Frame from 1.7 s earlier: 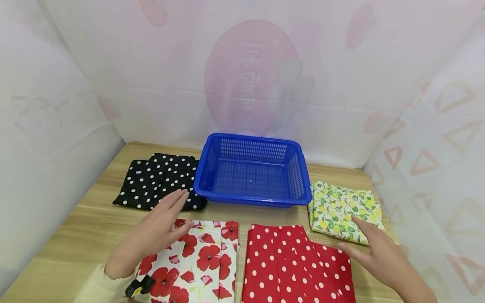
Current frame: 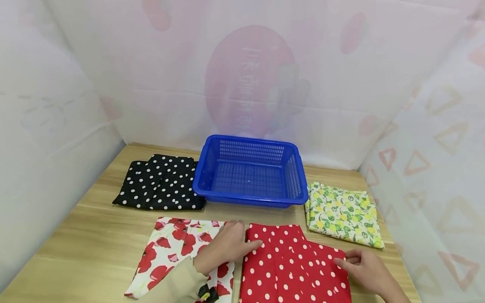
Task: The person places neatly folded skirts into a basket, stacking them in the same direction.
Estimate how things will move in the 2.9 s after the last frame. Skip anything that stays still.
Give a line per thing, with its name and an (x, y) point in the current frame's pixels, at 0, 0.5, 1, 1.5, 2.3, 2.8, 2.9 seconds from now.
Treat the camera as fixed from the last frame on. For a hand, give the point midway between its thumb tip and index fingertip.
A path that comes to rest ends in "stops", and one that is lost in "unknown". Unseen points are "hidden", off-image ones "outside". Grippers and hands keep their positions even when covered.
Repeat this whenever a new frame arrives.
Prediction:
red skirt with white polka dots: (292, 268) (291, 268) (292, 267) (293, 267) (295, 263) (293, 228) (290, 218)
left hand: (248, 240) (245, 237) (250, 236) (254, 236) (252, 226) (244, 193) (242, 183)
right hand: (331, 257) (330, 261) (321, 257) (321, 257) (328, 245) (327, 213) (324, 202)

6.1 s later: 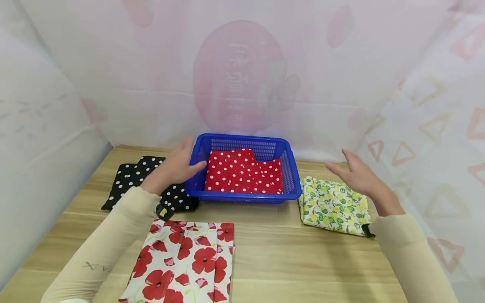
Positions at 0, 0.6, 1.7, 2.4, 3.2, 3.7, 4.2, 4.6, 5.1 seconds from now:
lemon print skirt: (335, 206) (335, 206) hidden (331, 216) (326, 231) (317, 240) (303, 242) (293, 242) (287, 241)
left hand: (195, 149) (202, 165) stops
right hand: (327, 155) (329, 190) unknown

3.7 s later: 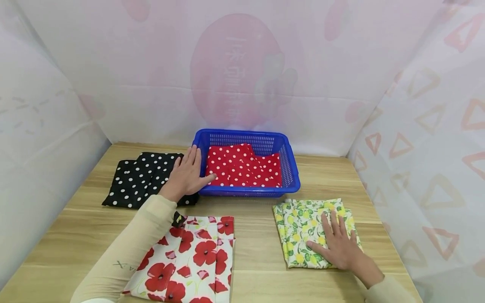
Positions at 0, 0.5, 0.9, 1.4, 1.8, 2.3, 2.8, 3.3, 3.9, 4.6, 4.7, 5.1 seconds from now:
lemon print skirt: (315, 233) (302, 235) (292, 235) (286, 234) (289, 235) (289, 235) (290, 235) (292, 235) (293, 240) (301, 241) (301, 235) (285, 196)
right hand: (308, 226) (294, 227) (283, 226) (282, 223) (301, 209) (309, 217) (308, 224) (309, 226) (308, 227) (322, 228) (322, 222) (309, 185)

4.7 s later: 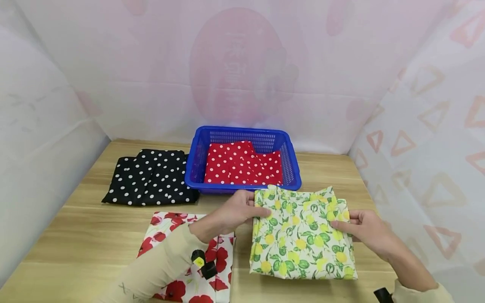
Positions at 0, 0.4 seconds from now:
lemon print skirt: (302, 234) (286, 195)
left hand: (266, 208) (250, 173)
right hand: (323, 221) (310, 183)

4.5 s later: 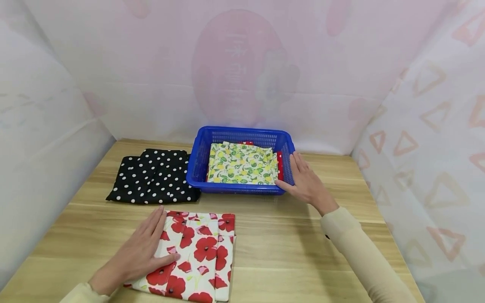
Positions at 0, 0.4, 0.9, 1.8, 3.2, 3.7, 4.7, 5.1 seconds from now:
white skirt with red flowers: (187, 253) (188, 254) (196, 253) (229, 246) (241, 240) stops
left hand: (167, 231) (170, 232) (178, 231) (208, 225) (194, 197) (194, 210) (207, 221) (210, 219)

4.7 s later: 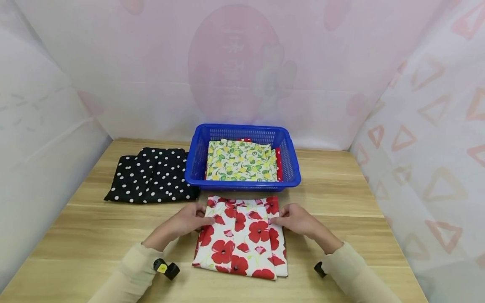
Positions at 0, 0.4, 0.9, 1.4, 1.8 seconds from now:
white skirt with red flowers: (241, 237) (241, 236) (242, 240) (243, 239) (245, 198)
left hand: (207, 219) (209, 217) (213, 224) (210, 220) (210, 182)
right hand: (268, 221) (262, 220) (259, 222) (261, 215) (266, 177)

